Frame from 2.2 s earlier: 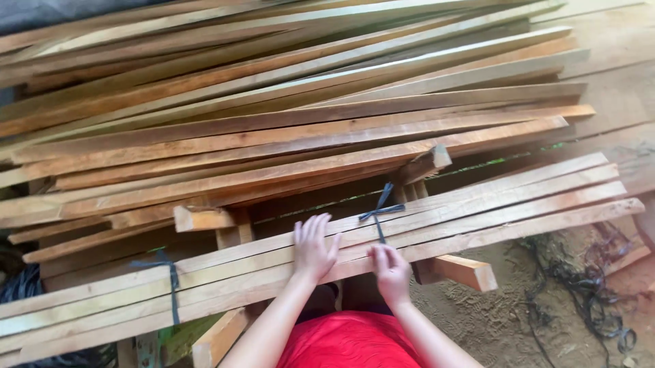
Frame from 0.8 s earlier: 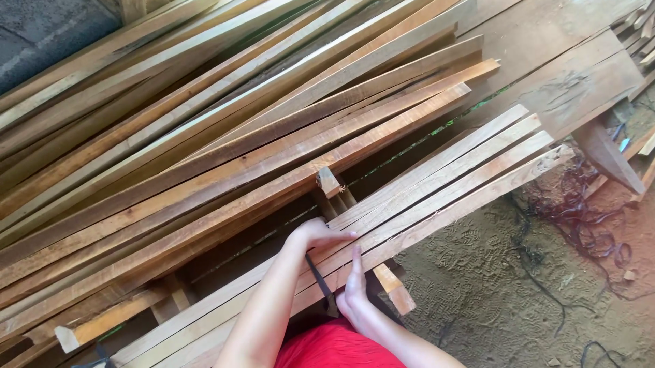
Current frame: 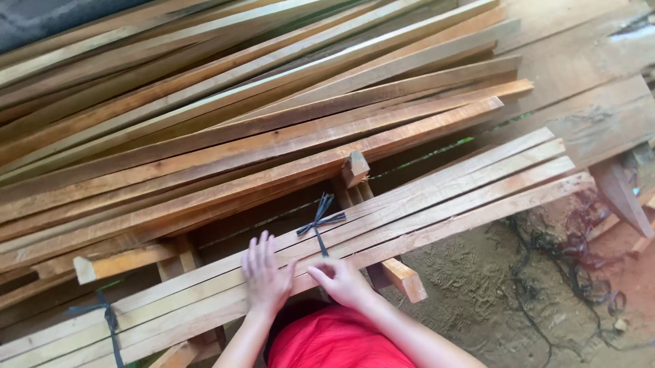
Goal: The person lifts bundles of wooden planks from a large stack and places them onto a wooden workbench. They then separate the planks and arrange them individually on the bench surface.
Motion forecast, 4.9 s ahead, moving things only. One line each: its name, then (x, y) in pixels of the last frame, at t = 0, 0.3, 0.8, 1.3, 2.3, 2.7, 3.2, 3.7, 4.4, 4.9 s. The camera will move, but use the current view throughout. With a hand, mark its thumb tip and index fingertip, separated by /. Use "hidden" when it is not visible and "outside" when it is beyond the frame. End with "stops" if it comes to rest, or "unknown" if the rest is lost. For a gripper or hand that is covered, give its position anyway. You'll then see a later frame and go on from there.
bundle of wooden slats tied with dark straps: (225, 291) (225, 291) (225, 291) (225, 291) (225, 291) (225, 291) (225, 291) (225, 291) (201, 309) (194, 309)
left hand: (295, 261)/(269, 236) (271, 284)/(255, 268) (269, 283)/(261, 280) (241, 296)/(243, 297) (91, 344)/(106, 353) (93, 342)/(110, 346) outside/(146, 355) (226, 309)/(241, 306) (177, 329)/(211, 316) (172, 326)/(205, 321)
right hand: (310, 274)/(308, 278) (255, 264)/(268, 235) (236, 275)/(267, 260) (224, 284)/(232, 257) (86, 329)/(122, 308) (89, 322)/(125, 302) (164, 299)/(150, 275) (217, 280)/(231, 248) (288, 270)/(289, 246) (282, 270)/(293, 244)

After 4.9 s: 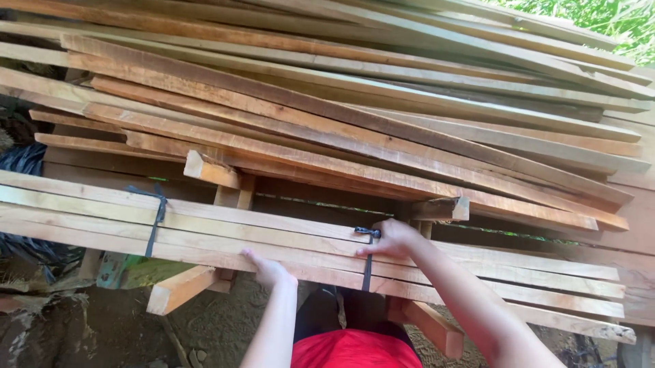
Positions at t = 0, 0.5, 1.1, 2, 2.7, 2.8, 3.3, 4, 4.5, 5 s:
bundle of wooden slats tied with dark straps: (263, 246) (270, 244) (266, 241) (264, 244) (274, 252) (267, 251) (311, 274) (543, 343) (651, 344) outside
left hand: (243, 250)/(257, 261) (248, 253)/(266, 260) (246, 252)/(261, 260) (243, 262)/(251, 256) (250, 275)/(257, 270) (244, 276)/(253, 265) (286, 319)/(286, 269) outside/(481, 319) outside/(590, 317) outside
right hand: (358, 258)/(367, 240) (365, 258)/(362, 236) (366, 252)/(369, 233) (363, 254)/(368, 235) (375, 263)/(376, 245) (379, 268)/(388, 242) (488, 314)/(497, 261) outside outside outside

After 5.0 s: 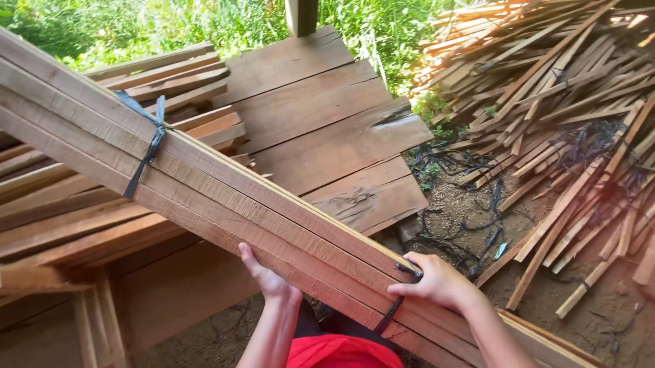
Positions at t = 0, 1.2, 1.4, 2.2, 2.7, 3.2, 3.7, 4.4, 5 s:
bundle of wooden slats tied with dark straps: (271, 230) (301, 113) (301, 115) (304, 112) (302, 109) (303, 110) (298, 101) stops
left hand: (238, 248)/(263, 223) (277, 106)/(287, 124) (278, 108)/(288, 127) (287, 113)/(283, 124) (286, 124)/(287, 130) (292, 140)/(286, 139) (292, 180)/(291, 182) (327, 223)/(323, 218) (330, 215)/(326, 216)
right hand: (392, 292)/(404, 272) (348, 185)/(354, 197) (344, 187)/(349, 201) (345, 179)/(352, 195) (348, 175)/(359, 179) (352, 168)/(355, 171) (379, 227)/(383, 232) (375, 245)/(385, 258) (377, 238)/(384, 255)

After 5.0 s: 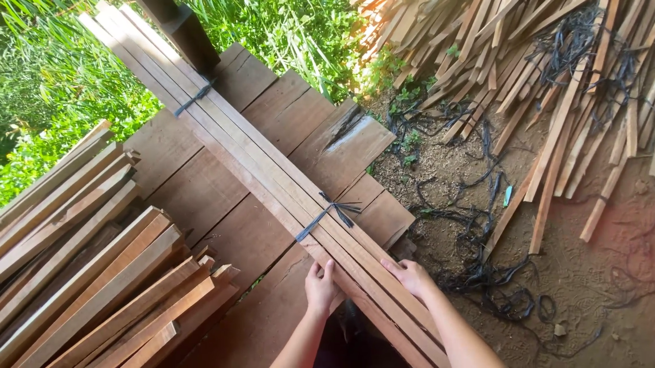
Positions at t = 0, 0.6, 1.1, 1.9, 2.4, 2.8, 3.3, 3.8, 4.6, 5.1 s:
bundle of wooden slats tied with dark straps: (254, 162) (253, 157) (251, 154) (255, 155) (255, 157) (255, 159) (261, 172) stops
left hand: (328, 260)/(325, 257) (323, 253)/(320, 248) (335, 253)/(313, 243) (329, 233)/(304, 210) (306, 214)/(292, 202) (304, 222)/(301, 205) (292, 226)/(279, 212) (265, 274)/(243, 258) outside outside
right hand: (383, 262)/(397, 268) (356, 256)/(375, 234) (349, 256)/(374, 231) (330, 284)/(358, 234) (328, 207)/(343, 196) (315, 206)/(331, 194) (326, 225)/(338, 193) (323, 255)/(337, 214) outside/(187, 364) outside

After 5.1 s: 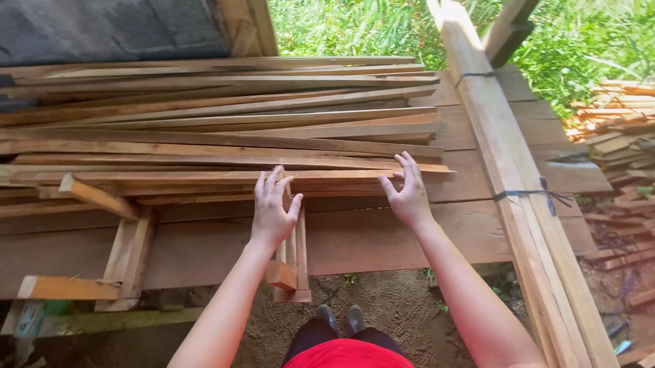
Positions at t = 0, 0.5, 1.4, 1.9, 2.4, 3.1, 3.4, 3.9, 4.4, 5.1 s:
single orange-brown wooden slat: (194, 177) (194, 177) (194, 177) (266, 203) (262, 213) (264, 213) (264, 213) (260, 207) (251, 193) (257, 255)
left hand: (300, 197)/(291, 177) (236, 206)/(227, 191) (184, 209)/(175, 181) (182, 209)/(174, 179) (183, 207)/(178, 185) (184, 207)/(180, 183) (184, 208)/(181, 184) (173, 197)/(175, 182) (132, 177)/(128, 158) (184, 246)/(184, 232)
right hand: (380, 178)/(397, 155) (307, 175)/(318, 156) (230, 196)/(242, 174) (239, 202)/(243, 176) (245, 203)/(246, 183) (240, 200)/(243, 181) (239, 199)/(240, 181) (229, 193)/(231, 178) (190, 175)/(189, 154) (227, 243)/(230, 229)

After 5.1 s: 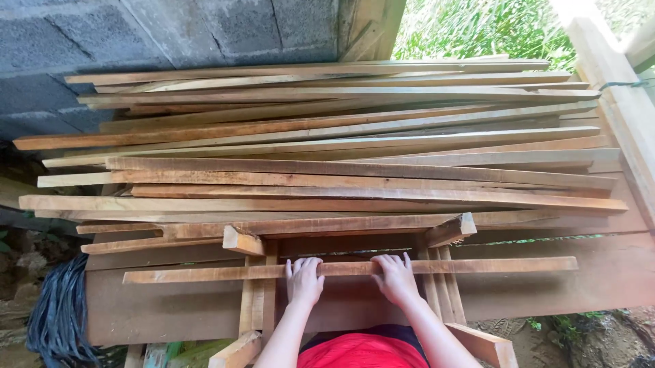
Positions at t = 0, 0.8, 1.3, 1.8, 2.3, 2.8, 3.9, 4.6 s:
single orange-brown wooden slat: (350, 269) (351, 258) (349, 286) (353, 318) (351, 317) stops
left hand: (323, 278)/(319, 262) (321, 269)/(315, 253) (321, 297)/(317, 279) (322, 326)/(317, 310) (331, 319)/(313, 318) (329, 322)/(313, 318) (328, 329)/(316, 313) (328, 322)/(319, 301)
right hand: (373, 276)/(374, 260) (365, 265)/(369, 250) (367, 292)/(371, 277) (370, 325)/(374, 310) (368, 324)/(374, 308) (370, 325)/(377, 308) (362, 324)/(379, 317) (363, 312)/(373, 305)

